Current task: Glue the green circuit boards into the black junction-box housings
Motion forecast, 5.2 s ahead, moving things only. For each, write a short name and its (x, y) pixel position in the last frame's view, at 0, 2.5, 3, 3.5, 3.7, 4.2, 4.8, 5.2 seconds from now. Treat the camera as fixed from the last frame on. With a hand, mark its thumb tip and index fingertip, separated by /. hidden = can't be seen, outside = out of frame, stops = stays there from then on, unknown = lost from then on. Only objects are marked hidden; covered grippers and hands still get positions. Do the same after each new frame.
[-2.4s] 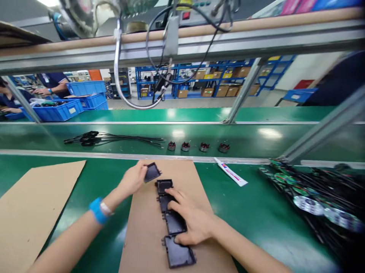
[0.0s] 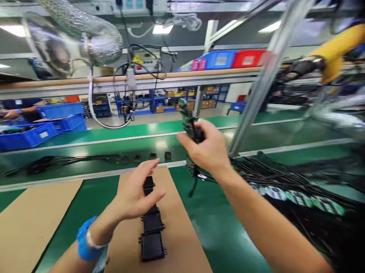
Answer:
round green circuit board with cables: hidden hidden hidden (150, 185) (159, 198) (153, 192) (148, 174) (147, 177)
round green circuit board with cables: hidden hidden hidden (152, 200) (159, 212) (147, 189) stops
round green circuit board with cables: hidden hidden hidden (158, 225) (164, 237) stops
round green circuit board with cables: hidden (90, 197) (63, 236) outside (162, 269) hidden hidden hidden
left hand: (160, 188)/(157, 159) (125, 213)/(147, 173) (141, 202)/(150, 163) (127, 228)/(136, 213) (134, 235)/(145, 216) (139, 196)/(135, 200) (133, 178)/(132, 182) (132, 186)/(133, 187)

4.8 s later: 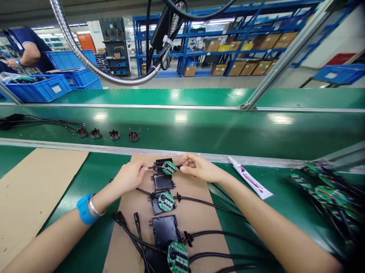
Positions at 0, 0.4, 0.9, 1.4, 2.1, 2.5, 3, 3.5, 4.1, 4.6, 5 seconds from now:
round green circuit board with cables: (166, 201) (166, 201) (164, 189) stops
round green circuit board with cables: (178, 258) (178, 258) (178, 258) outside (161, 211) stops
round green circuit board with cables: hidden hidden hidden hidden outside outside (168, 265) (164, 240) stops
left hand: (145, 169)/(143, 173) (144, 180)/(144, 180) (144, 187)/(143, 188) (153, 266)/(156, 259) (140, 206)/(137, 208) outside (142, 263)/(142, 255) (139, 264)/(136, 257) outside (108, 267)/outside outside
right hand: (180, 167)/(181, 166) (180, 179)/(182, 183) (179, 188)/(181, 190) outside (185, 212)/(176, 207) outside outside/(185, 254) outside/(188, 272) outside outside outside

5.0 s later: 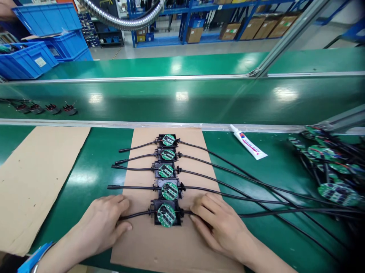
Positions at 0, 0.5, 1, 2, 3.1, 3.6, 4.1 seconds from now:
white glue tube: (249, 144) (244, 144) (190, 131) (168, 120) (165, 121) (169, 119) (168, 118)
left hand: (124, 220)/(119, 220) (157, 192)/(153, 192) (192, 151)/(189, 163) (159, 110)/(167, 128) (169, 164)/(171, 154) (169, 165)/(171, 154) (168, 167)/(170, 159)
right hand: (197, 216)/(193, 218) (237, 142)/(255, 147) (193, 153)/(189, 161) (159, 129)/(143, 112) (163, 107)/(165, 122) (167, 103)/(169, 119) (169, 100)/(172, 117)

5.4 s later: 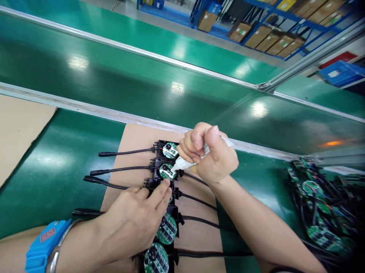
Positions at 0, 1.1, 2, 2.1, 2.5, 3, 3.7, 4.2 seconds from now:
white glue tube: (200, 154) (182, 201) (190, 190) (191, 191) (187, 256) outside (200, 259) outside
left hand: (154, 214)/(170, 190) (144, 249)/(164, 218) (141, 245)/(163, 216) (142, 245)/(164, 215) outside/(165, 262) outside/(162, 255) outside/(162, 256) outside
right hand: (215, 123)/(203, 150) (199, 181)/(187, 203) (205, 167)/(194, 191) (211, 168)/(199, 192) (217, 235)/(199, 253) (221, 255)/(206, 272) (230, 240)/(211, 261) unknown

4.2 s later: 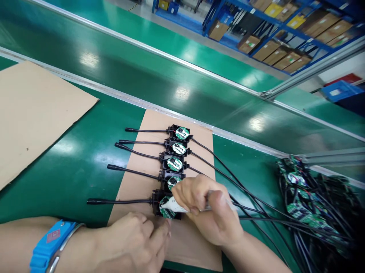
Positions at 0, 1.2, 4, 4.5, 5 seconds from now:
white glue tube: (194, 203) (201, 203) hidden hidden (263, 161)
right hand: (219, 191)/(203, 212) (227, 191)/(211, 210) unknown

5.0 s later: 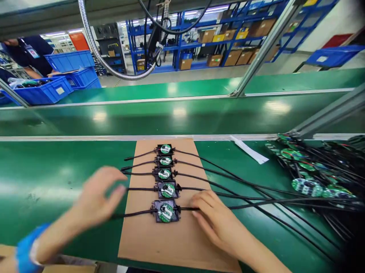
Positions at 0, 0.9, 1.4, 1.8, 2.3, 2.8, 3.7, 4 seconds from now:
left hand: (129, 185)/(129, 177) (153, 210)/(153, 215) (152, 212)/(153, 215) (144, 210)/(151, 212) (143, 214)/(147, 213) (151, 221)/(159, 207) (156, 227)/(172, 212) (157, 233)/(170, 211)
right hand: (197, 211)/(189, 210) (186, 220)/(184, 227) (182, 224)/(165, 209) (175, 222)/(164, 208) (175, 219)/(166, 214) (179, 219)/(170, 216) (186, 216)/(182, 223) (184, 212)/(179, 216)

